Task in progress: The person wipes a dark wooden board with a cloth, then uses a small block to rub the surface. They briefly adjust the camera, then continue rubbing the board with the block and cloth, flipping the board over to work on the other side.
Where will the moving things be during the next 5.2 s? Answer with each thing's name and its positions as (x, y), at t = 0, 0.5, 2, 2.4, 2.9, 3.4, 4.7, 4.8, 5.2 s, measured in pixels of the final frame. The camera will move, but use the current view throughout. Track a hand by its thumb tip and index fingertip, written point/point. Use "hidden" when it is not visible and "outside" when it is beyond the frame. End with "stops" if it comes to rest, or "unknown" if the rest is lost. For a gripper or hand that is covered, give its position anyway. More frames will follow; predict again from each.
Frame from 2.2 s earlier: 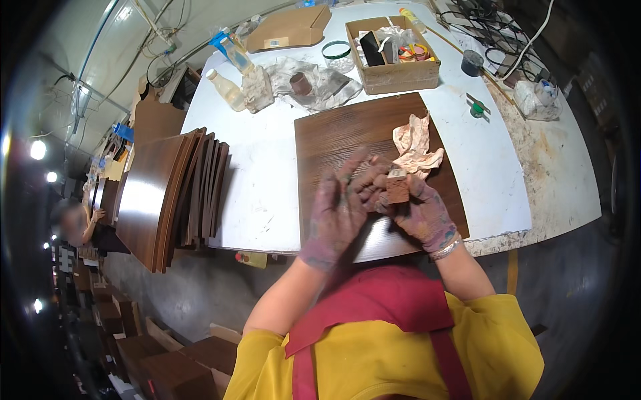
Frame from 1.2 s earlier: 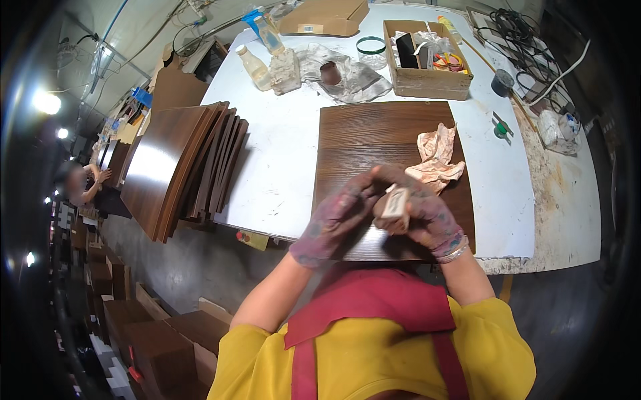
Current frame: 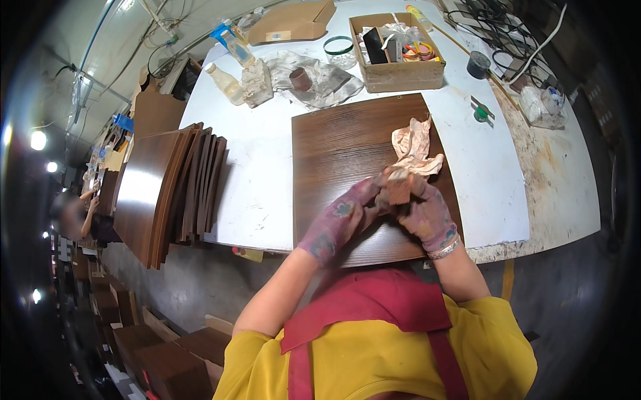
small sanding block: (399, 189) (395, 185) (416, 174) (414, 177) hidden hidden hidden hidden hidden
left hand: (370, 206)/(379, 185) (265, 230)/(278, 180) (145, 323)/(125, 323) outside outside outside outside/(454, 388) (412, 396)/(457, 374) (402, 391)/(454, 364)
right hand: (414, 176)/(386, 173) (414, 172)/(385, 161) (422, 168)/(409, 143) (421, 175)/(405, 159) (422, 176)/(407, 163) (424, 172)/(406, 156) (428, 171)/(417, 169) (429, 172)/(418, 169) (430, 176)/(420, 168)

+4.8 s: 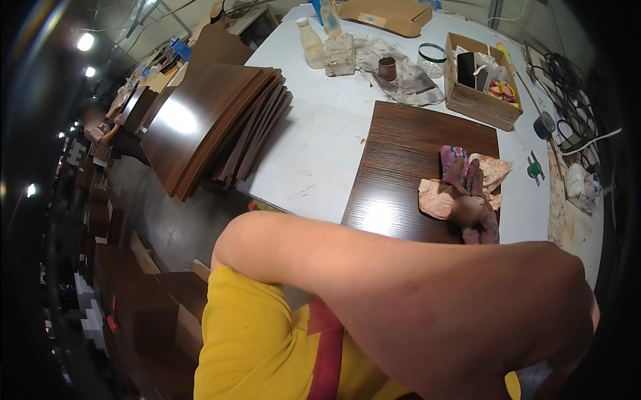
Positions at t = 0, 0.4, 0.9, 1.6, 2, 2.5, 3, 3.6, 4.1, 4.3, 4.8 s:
small sanding block: hidden hidden hidden (493, 182) (483, 179) (473, 161) (463, 144) stops
left hand: (492, 383)/(532, 360) (486, 379)/(531, 353) (505, 274)/(534, 234) (413, 178)/(411, 177) (347, 155)/(353, 147) (394, 161)/(398, 157) (408, 156)/(408, 153) unknown
right hand: (486, 202)/(475, 196) (484, 206)/(476, 195) (475, 208)/(478, 191) (473, 194)/(477, 173) (495, 178)/(487, 165) (435, 187)/(446, 165) (402, 171)/(407, 148) (411, 212)/(413, 193) (386, 220)/(386, 203) (410, 206)/(417, 181) (358, 172)/(360, 174)

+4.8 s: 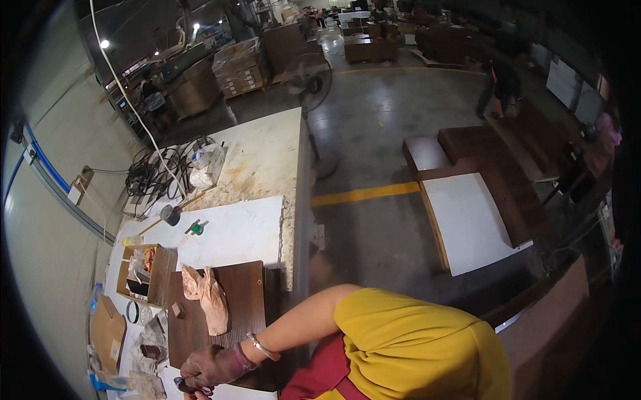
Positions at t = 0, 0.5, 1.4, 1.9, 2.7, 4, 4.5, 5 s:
left hand: (196, 391)/(198, 387) (205, 391)/(194, 387) (197, 380)/(196, 377) (195, 364)/(199, 362) (184, 357)/(195, 352) (131, 386)/(113, 365) (150, 349)/(144, 340) (165, 368)/(165, 359)
right hand: (192, 385)/(196, 383) (205, 391)/(203, 386) (210, 392)/(207, 387) (219, 382)/(219, 374) outside/(211, 394) outside outside (178, 393)/(180, 391)

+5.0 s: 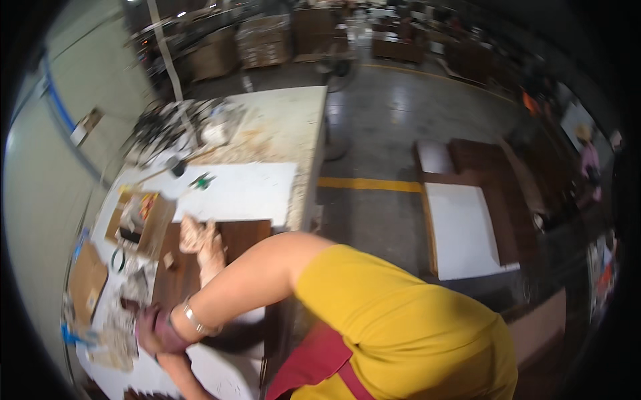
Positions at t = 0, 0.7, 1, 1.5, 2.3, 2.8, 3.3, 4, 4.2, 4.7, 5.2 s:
stained peach cloth: (205, 247) (205, 247) (205, 247) (205, 247) (205, 247) (205, 247) (205, 247) (205, 247) (205, 247) (219, 284) (210, 326)
left hand: (148, 320)/(150, 310) (142, 286)/(143, 275) (140, 279)/(140, 267) (130, 282)/(127, 266) (98, 300)/(96, 256) (168, 289)/(167, 273) (157, 277)/(151, 258) (139, 348)/(139, 338) (174, 341)/(171, 332) (223, 291)/(194, 280) (178, 331)/(175, 330)
right hand: (159, 350)/(161, 347) (164, 347)/(163, 342) (169, 342)/(167, 337) (180, 353)/(176, 345) (215, 349)/(214, 344) (161, 343)/(152, 328) (166, 364)/(155, 357) (228, 317)/(213, 308) (221, 248)/(203, 236) (206, 264)/(202, 264) (179, 260)/(168, 265)

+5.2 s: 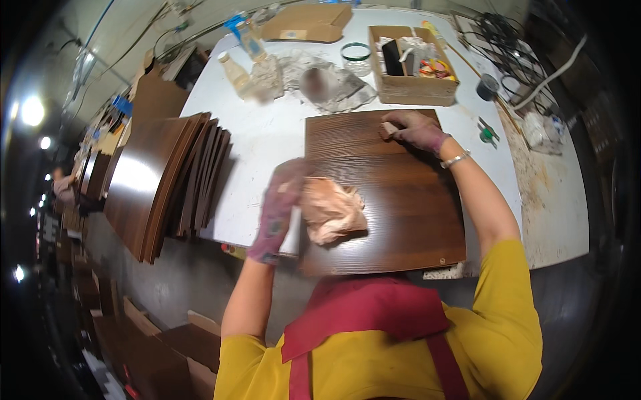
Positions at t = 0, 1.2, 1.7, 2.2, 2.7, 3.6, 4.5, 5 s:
stained peach cloth: (330, 210) (356, 177) (359, 181) (360, 182) (357, 182) (345, 174) stops
small sanding block: (389, 129) (365, 110) (317, 101) (317, 103) (332, 104) (430, 106) (446, 120) (464, 186)
left hand: (308, 181)/(310, 167) (367, 173)/(371, 158) (370, 172)/(371, 156) (373, 173)/(374, 157) (370, 173)/(373, 156) (362, 167)/(361, 152) (357, 166)/(356, 150) (356, 166)/(355, 148)
right hand: (398, 135)/(386, 121) (382, 103)/(368, 103) (316, 96)/(315, 90) (316, 101)/(317, 99) (328, 102)/(328, 101) (428, 104)/(427, 105) (445, 113)/(446, 113) (459, 179)/(463, 176)

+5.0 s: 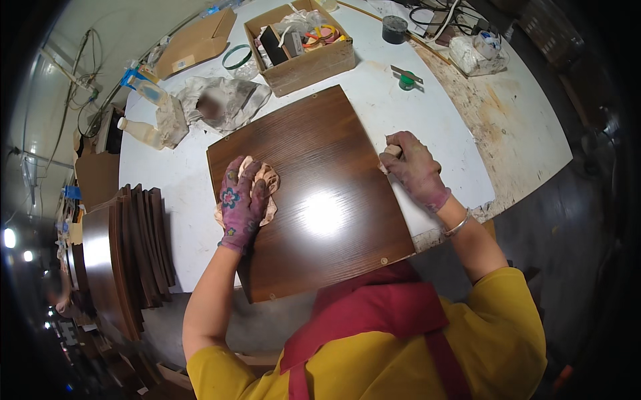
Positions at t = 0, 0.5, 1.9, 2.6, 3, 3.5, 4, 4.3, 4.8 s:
small sanding block: (390, 156) (360, 90) (384, 153) (427, 285) (416, 263) (406, 269) (244, 314) (350, 301) (324, 299)
left hand: (263, 182)/(256, 165) (262, 182)/(255, 166) (264, 182)/(257, 164) (265, 178)/(260, 156) (270, 180)/(263, 157) stops
right hand: (382, 150)/(388, 142) (352, 77)/(362, 78) (374, 148)/(386, 151) (432, 279)/(433, 275) (408, 262)/(425, 249) (398, 266)/(412, 258) (246, 308)/(247, 297) (353, 300)/(346, 284) (317, 302)/(333, 282)

